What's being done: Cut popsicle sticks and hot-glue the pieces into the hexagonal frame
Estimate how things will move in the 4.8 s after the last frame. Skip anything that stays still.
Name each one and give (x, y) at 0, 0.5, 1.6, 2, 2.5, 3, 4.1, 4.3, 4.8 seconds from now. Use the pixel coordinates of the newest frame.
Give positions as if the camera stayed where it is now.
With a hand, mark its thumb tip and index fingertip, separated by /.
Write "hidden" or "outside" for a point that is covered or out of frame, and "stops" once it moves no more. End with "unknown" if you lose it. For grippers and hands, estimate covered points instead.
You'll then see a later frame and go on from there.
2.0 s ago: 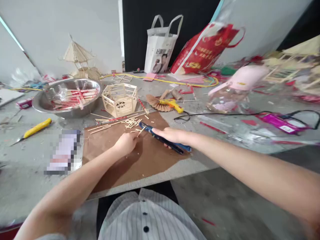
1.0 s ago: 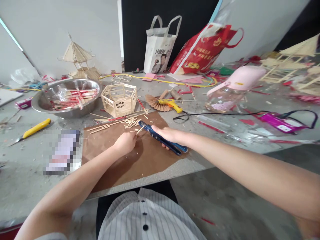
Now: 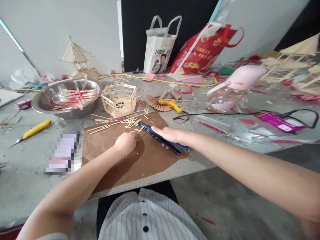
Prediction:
left hand: (134, 138)/(136, 139) (135, 136)/(137, 134) stops
right hand: (151, 125)/(159, 142) (148, 133)/(162, 145) (149, 133)/(161, 144) (150, 130)/(161, 145) (150, 128)/(161, 145) (149, 128)/(161, 145) (149, 129)/(161, 145) (149, 129)/(161, 145) (149, 137)/(159, 143)

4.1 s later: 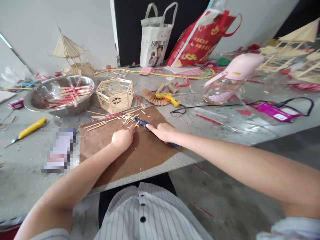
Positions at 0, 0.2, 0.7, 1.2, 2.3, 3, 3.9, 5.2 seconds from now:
left hand: (133, 132)/(134, 126) (133, 132)/(133, 127) (132, 131)/(134, 129) (132, 132)/(133, 127) (130, 127)/(132, 126) (133, 129)/(135, 133) (133, 130)/(135, 129) (134, 131)/(134, 129)
right hand: (146, 124)/(159, 140) (146, 124)/(159, 139) (146, 132)/(156, 137) (149, 134)/(157, 140) (153, 131)/(157, 134) (153, 134)/(156, 136) stops

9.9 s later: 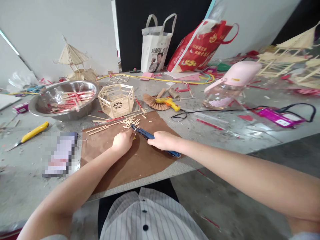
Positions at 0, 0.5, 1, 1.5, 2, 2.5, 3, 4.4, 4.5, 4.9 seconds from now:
blue-handled cutter: (153, 139) (152, 138) (151, 137) (151, 137) (151, 137) (151, 137) (151, 137) (151, 138) (151, 135) (152, 132)
left hand: (133, 134)/(133, 135) (132, 135)/(133, 134) (131, 135)/(131, 134) (130, 136)/(130, 135) (130, 136)/(130, 134) (131, 136)/(130, 133) (131, 135)/(130, 134) (131, 132)/(133, 134) (130, 130)/(132, 133) (132, 125)/(134, 129)
right hand: (149, 141)/(154, 146) (149, 140)/(155, 148) (147, 142)/(154, 147) (146, 141)/(152, 144) (146, 141)/(151, 141) (146, 141)/(151, 140) (145, 140)/(151, 141) (146, 142)/(153, 146) (145, 141)/(151, 144) (149, 140)/(151, 140)

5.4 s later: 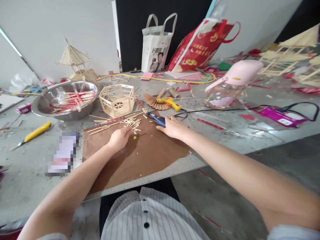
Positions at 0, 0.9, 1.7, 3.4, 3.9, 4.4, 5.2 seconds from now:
hexagonal wooden stick frame: (117, 101) (117, 101) (117, 101) (117, 101) (117, 101) (117, 101) (123, 90)
left hand: (131, 130)/(132, 132) (133, 136)/(130, 138) (136, 139)/(135, 143) (122, 130)/(123, 128) (120, 130)/(122, 129) (117, 112)/(116, 102) (111, 92)/(110, 95)
right hand: (157, 127)/(166, 120) (137, 134)/(140, 135) (137, 137)/(140, 142) (181, 102)/(182, 101) unknown

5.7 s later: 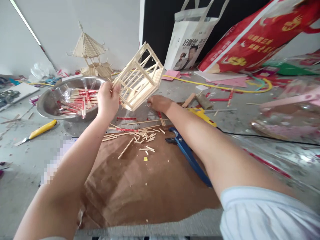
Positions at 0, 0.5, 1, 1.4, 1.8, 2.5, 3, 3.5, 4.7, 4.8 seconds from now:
blue-handled cutter: (186, 149) (186, 149) (186, 149) (186, 149) (186, 149) (188, 147) (197, 144) (211, 151) (198, 144) (198, 144)
hexagonal wooden stick frame: (138, 77) (135, 72) (133, 92) (134, 94) (137, 102) (134, 112) stops
yellow hot glue gun: (202, 116) (202, 116) (202, 116) (202, 116) (202, 116) (202, 116) (202, 116) (202, 116) (197, 112) (198, 109)
left hand: (118, 86)/(118, 89) (112, 82)/(113, 86) (127, 95)/(126, 98) (128, 98)/(126, 100) (135, 108)/(133, 109) (130, 129)/(131, 120) (142, 161)/(140, 153) (142, 160)/(141, 146) (140, 157)/(139, 146) (140, 156)/(138, 145)
right hand: (151, 105)/(148, 104) (150, 106)/(148, 106) (158, 137)/(155, 139) (151, 149)/(151, 151) (153, 163)/(153, 161) (176, 150)/(179, 145) (193, 148)/(194, 142) (206, 151)/(209, 142) (202, 118)/(202, 115) (205, 116)/(204, 113)

